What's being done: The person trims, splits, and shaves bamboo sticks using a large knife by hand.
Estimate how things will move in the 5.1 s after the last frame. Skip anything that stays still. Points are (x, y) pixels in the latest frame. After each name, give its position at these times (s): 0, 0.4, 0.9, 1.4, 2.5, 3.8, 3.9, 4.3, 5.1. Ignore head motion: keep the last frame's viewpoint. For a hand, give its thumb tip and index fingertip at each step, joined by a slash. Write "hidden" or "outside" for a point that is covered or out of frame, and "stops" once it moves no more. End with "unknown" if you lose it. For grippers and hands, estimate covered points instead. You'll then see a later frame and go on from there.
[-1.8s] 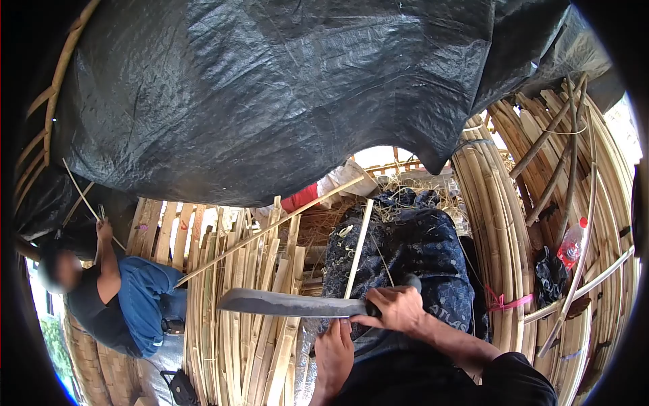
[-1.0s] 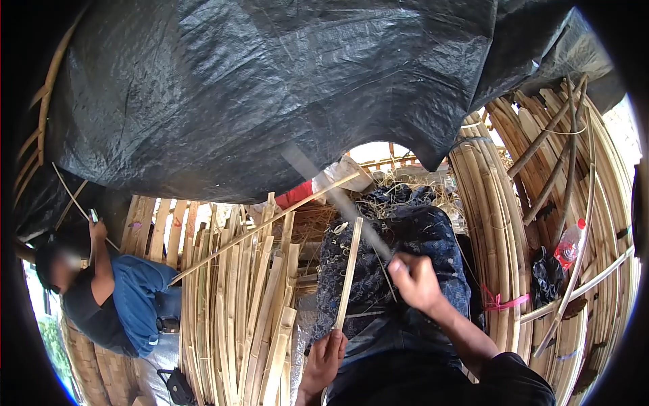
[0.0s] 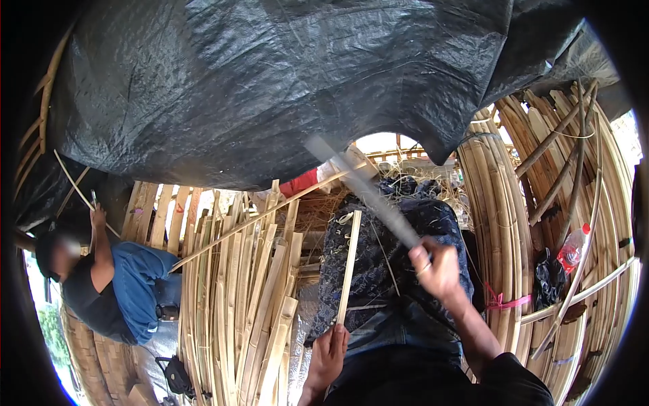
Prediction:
large knife with black handle: (377, 203) (323, 306) (463, 147) (351, 208) (315, 297) (337, 268) (342, 268) (360, 218) (344, 276)
thin pale bamboo strip: (347, 282) (360, 273) (341, 298) (351, 278) (362, 259) (354, 270) (355, 273) (359, 280) (366, 277)
left hand: (341, 330)/(344, 341) (350, 321)/(352, 334) (330, 344)/(338, 359) (341, 327)/(347, 349) (354, 313)/(355, 323) (347, 326)/(350, 348) (346, 328)/(349, 350) (346, 331)/(350, 352) (349, 334)/(353, 347)
right hand: (410, 251)/(418, 252) (367, 312)/(391, 290) (467, 188)/(463, 201) (398, 261)/(409, 257) (365, 314)/(392, 293) (387, 282)/(414, 261) (392, 274)/(418, 253) (404, 254)/(431, 241) (395, 276)/(417, 250)

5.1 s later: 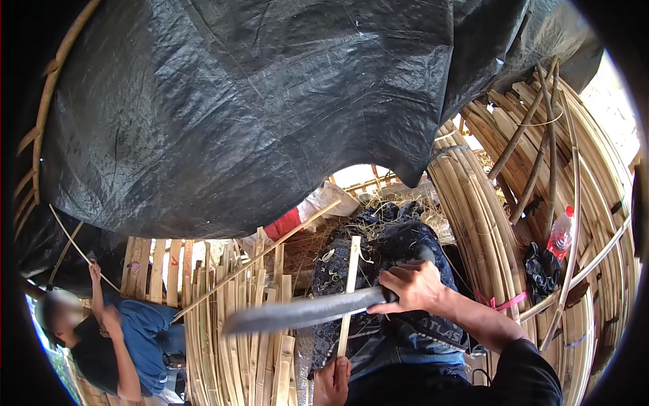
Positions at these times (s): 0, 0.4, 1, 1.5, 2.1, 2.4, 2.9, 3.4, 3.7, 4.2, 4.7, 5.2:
large knife with black handle: (324, 309) (323, 290) (394, 188) (390, 185) (313, 299) (310, 362) (381, 195) (298, 354) (305, 360) (390, 223) (305, 351) (320, 340)
thin pale bamboo strip: (348, 307) (347, 308) (350, 303) (364, 304) (346, 289) (347, 288) (342, 307) (333, 293) (335, 298) (335, 303) (342, 298) (343, 302)
left hand: (338, 360)/(346, 372) (338, 362)/(347, 377) (348, 361)/(351, 371) (347, 375)/(358, 356) (341, 350)/(346, 367) (344, 353)/(347, 372) (338, 365)/(341, 385) (329, 354)/(331, 373) (332, 356)/(333, 375) (335, 349)/(337, 370) (341, 348)/(342, 367) (340, 347)/(343, 367)
right hand: (371, 302)/(391, 275) (374, 298)/(395, 277) (388, 264)/(380, 267) (369, 251)/(376, 259) (371, 323)/(382, 312) (358, 359)/(371, 334) (402, 247)/(414, 252) (348, 358)/(365, 337) (349, 356)/(364, 331) (403, 268)/(407, 275) (351, 351)/(367, 330) (361, 335)/(374, 311)

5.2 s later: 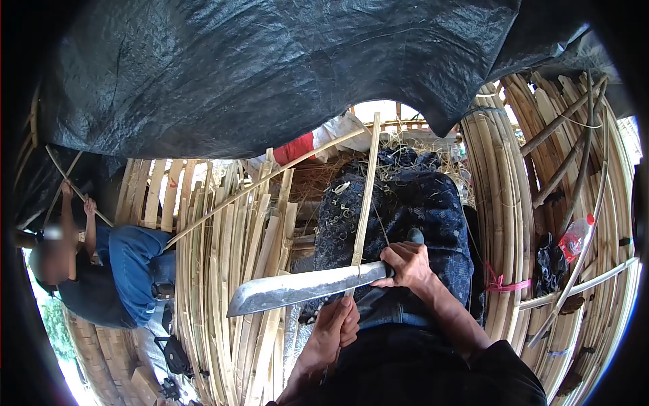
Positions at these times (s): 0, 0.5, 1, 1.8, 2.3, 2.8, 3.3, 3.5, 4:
large knife with black handle: (322, 283) (465, 143) (495, 131) (437, 109) (323, 237) (426, 146) (390, 178) (447, 147) (359, 205)
thin pale bamboo strip: (359, 244) (304, 256) (334, 220) (345, 238) (375, 220) (335, 245) (347, 261) (319, 263) (370, 216)
left hand: (347, 296)/(346, 320) (302, 326)/(307, 348) (329, 296)/(334, 318) (327, 313)/(332, 332) (355, 273)/(351, 275) (321, 294)/(318, 299) (327, 299)/(321, 304) (305, 307)/(304, 312) (353, 271)/(356, 292)
right hand: (369, 284)/(388, 259) (446, 198)/(428, 212) (448, 179)/(447, 193) (454, 165)/(460, 176) (372, 268)/(395, 254) (443, 195)/(457, 203) (420, 216)/(441, 214) (459, 194)/(463, 204) (398, 267)/(403, 261)

